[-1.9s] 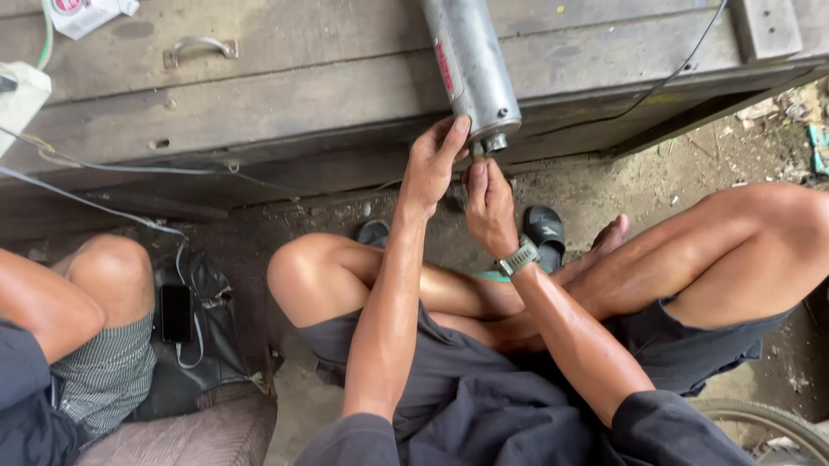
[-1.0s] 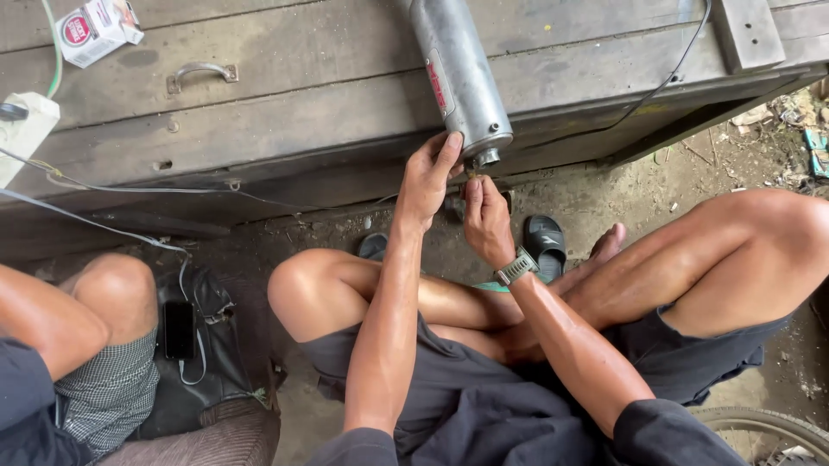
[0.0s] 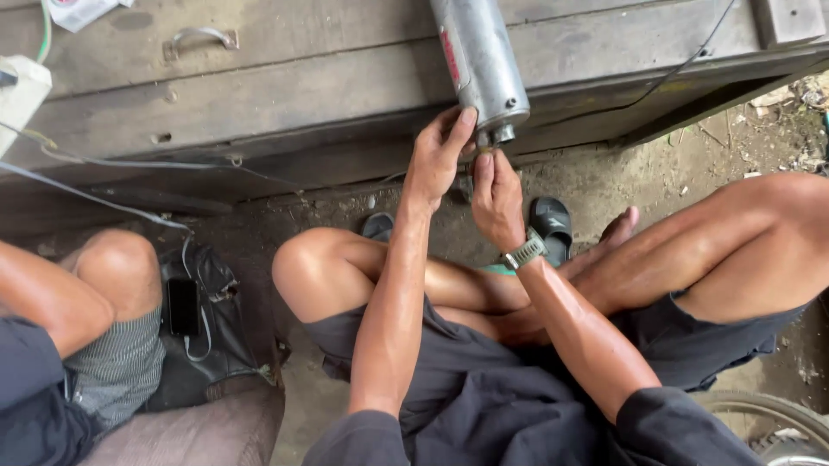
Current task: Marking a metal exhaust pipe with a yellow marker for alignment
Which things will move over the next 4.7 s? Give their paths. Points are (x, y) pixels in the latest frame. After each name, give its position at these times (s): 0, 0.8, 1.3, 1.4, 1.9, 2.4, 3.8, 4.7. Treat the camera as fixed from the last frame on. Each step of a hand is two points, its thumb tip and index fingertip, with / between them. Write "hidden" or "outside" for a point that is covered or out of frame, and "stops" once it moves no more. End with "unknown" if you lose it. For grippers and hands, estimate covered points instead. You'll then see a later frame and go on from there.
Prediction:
small yellow-handled wire brush: (484, 148) (488, 145) (486, 141) (486, 144) (486, 147) (483, 146) (536, 131) (530, 138)
left hand: (473, 114)/(471, 111) (476, 111)/(474, 107) (475, 113)/(473, 107) (473, 110)/(473, 104) (478, 113)/(475, 108) (474, 111)/(473, 106) (453, 120)/(439, 81) (464, 113)/(466, 81)
right hand: (487, 156)/(475, 177) (490, 154)/(477, 176) (486, 150)/(476, 175) (489, 154)/(476, 179) (486, 156)/(474, 182) (486, 154)/(473, 180) (546, 137)/(546, 137) (522, 134)/(533, 140)

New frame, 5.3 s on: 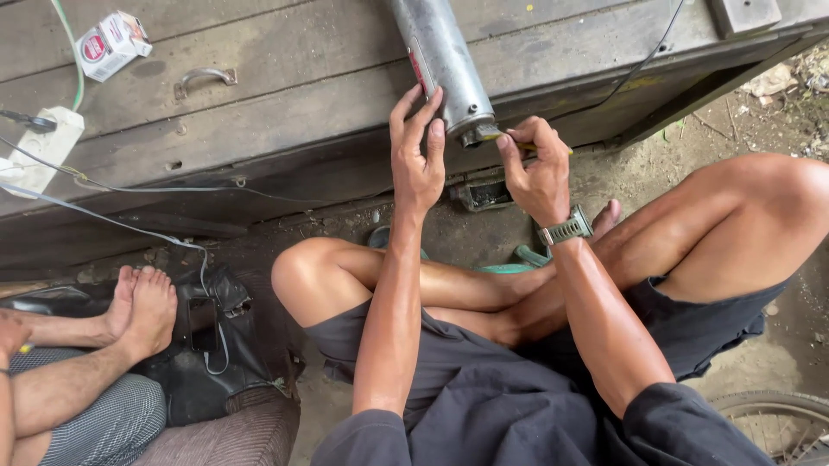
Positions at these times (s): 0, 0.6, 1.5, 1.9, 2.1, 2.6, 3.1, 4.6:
small yellow-handled wire brush: (510, 140) (515, 134) (509, 126) (507, 124) (502, 128) (501, 118) (510, 118) (500, 137)
left hand: (443, 123)/(444, 94) (444, 123)/(443, 95) (491, 113)/(470, 82) (490, 99)/(472, 68) (488, 99)/(470, 69) (474, 96)/(464, 70) (454, 101)/(462, 71) (450, 100)/(458, 73)
right hand: (501, 138)/(512, 142) (505, 132)/(513, 137) (515, 131)/(523, 138) (517, 133)/(516, 142) (511, 138)/(512, 146) (509, 127)/(507, 137) (520, 127)/(519, 136) (507, 144)/(512, 153)

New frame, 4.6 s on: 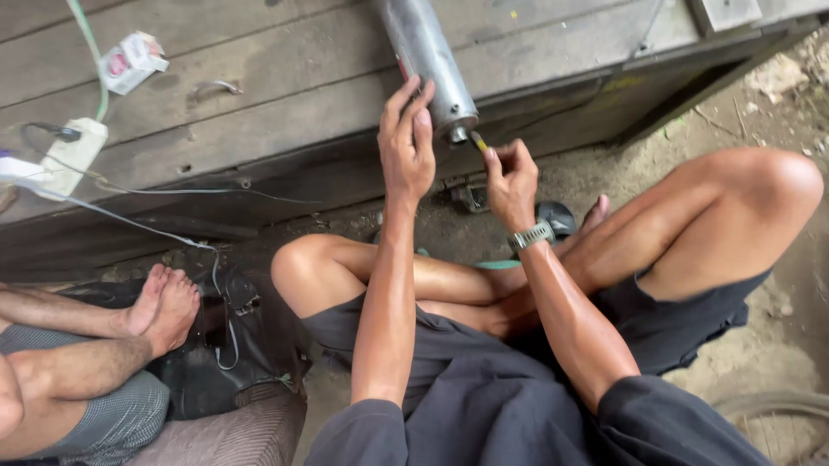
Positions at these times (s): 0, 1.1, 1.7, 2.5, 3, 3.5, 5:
small yellow-handled wire brush: (483, 148) (481, 141) (484, 150) (480, 137) (472, 165) (481, 152) (461, 167)
right hand: (490, 155)/(495, 163) (484, 148)/(495, 158) (489, 155)/(499, 166) (487, 138)/(493, 144) (480, 170)/(484, 178) (485, 162)/(487, 168) (467, 177)/(475, 180)

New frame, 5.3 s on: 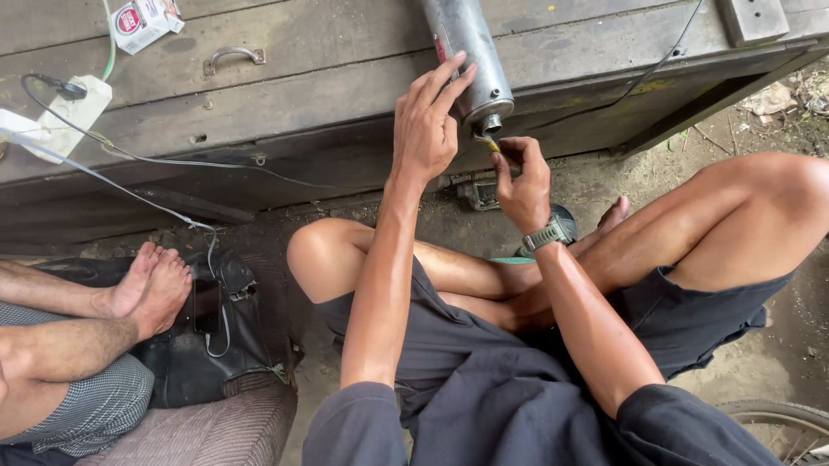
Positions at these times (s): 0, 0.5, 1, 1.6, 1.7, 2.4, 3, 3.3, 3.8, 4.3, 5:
small yellow-handled wire brush: (494, 146) (491, 149) (480, 151) (481, 149) (479, 149) (481, 153) (482, 156) (480, 157) (475, 149) stops
right hand: (497, 157)/(505, 144) (495, 158)/(499, 150) (481, 161)/(479, 161) (481, 160)/(479, 167) (479, 160)/(477, 168) (481, 166)/(476, 175) (479, 167)/(475, 177) (476, 167)/(472, 179) stops

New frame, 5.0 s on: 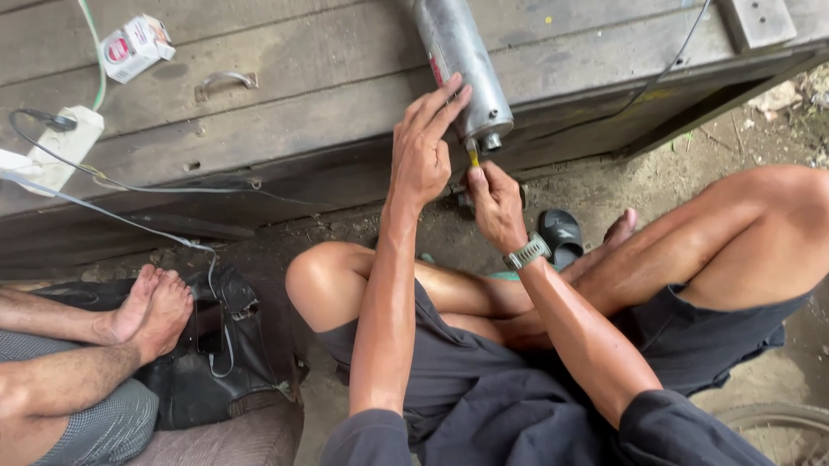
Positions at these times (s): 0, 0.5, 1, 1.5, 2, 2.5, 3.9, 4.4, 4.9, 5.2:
small yellow-handled wire brush: (474, 159) (476, 165) (474, 164) (472, 165) (481, 161) (511, 162) (487, 167) stops
right hand: (475, 172)/(471, 189) (479, 175)/(469, 193) (475, 172)/(466, 194) (473, 177)/(470, 191) (480, 171)/(479, 176) (495, 162)/(503, 163) (489, 161)/(485, 165) stops

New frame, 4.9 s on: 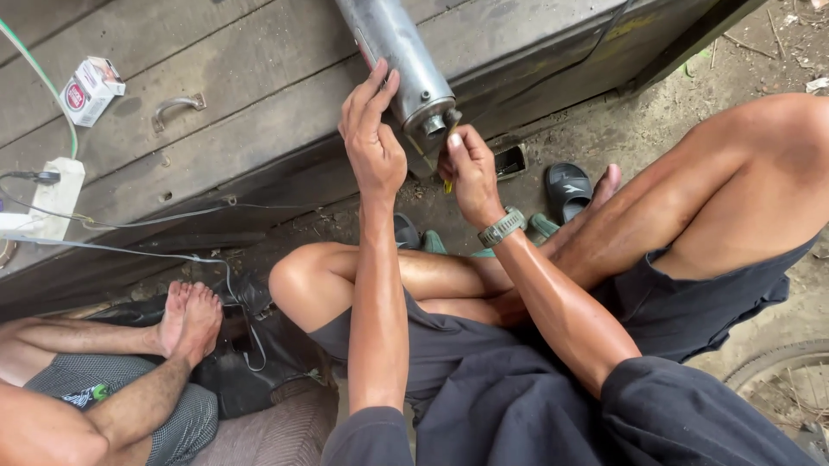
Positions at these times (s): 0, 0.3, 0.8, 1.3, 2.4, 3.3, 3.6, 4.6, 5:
small yellow-handled wire brush: (449, 146) (448, 149) (475, 128) (461, 127) (458, 133) (450, 127) (451, 130) (481, 126) (477, 124)
right hand: (453, 139)/(448, 148) (449, 143)/(444, 152) (483, 129)/(483, 126) (462, 136)/(471, 148) (462, 144)/(466, 156) (460, 140)/(469, 148) (455, 143)/(468, 148) (443, 130)/(446, 138) (441, 133)/(448, 142)

